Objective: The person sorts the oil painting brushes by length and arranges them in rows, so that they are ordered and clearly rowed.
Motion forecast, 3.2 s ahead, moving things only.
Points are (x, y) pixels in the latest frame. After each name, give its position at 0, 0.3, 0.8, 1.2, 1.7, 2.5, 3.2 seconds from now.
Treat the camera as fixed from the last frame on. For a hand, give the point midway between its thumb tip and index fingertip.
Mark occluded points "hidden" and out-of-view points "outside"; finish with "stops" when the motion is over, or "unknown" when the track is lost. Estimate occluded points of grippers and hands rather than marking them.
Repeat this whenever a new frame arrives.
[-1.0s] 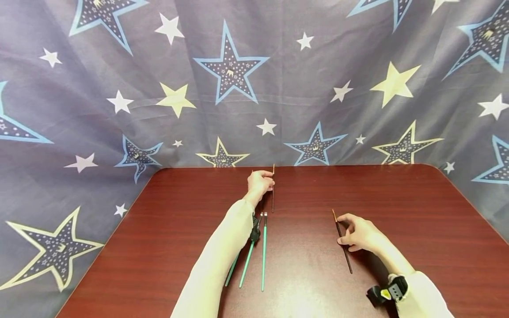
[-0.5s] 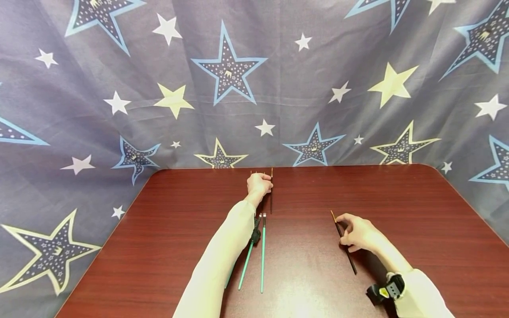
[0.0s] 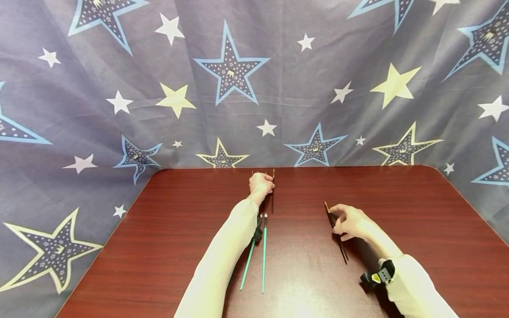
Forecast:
thin black paintbrush: (336, 233) (322, 218) (303, 198) (293, 194) (289, 191) stops
right hand: (325, 220) (313, 203) (296, 186) (286, 184) (282, 185) (279, 188) unknown

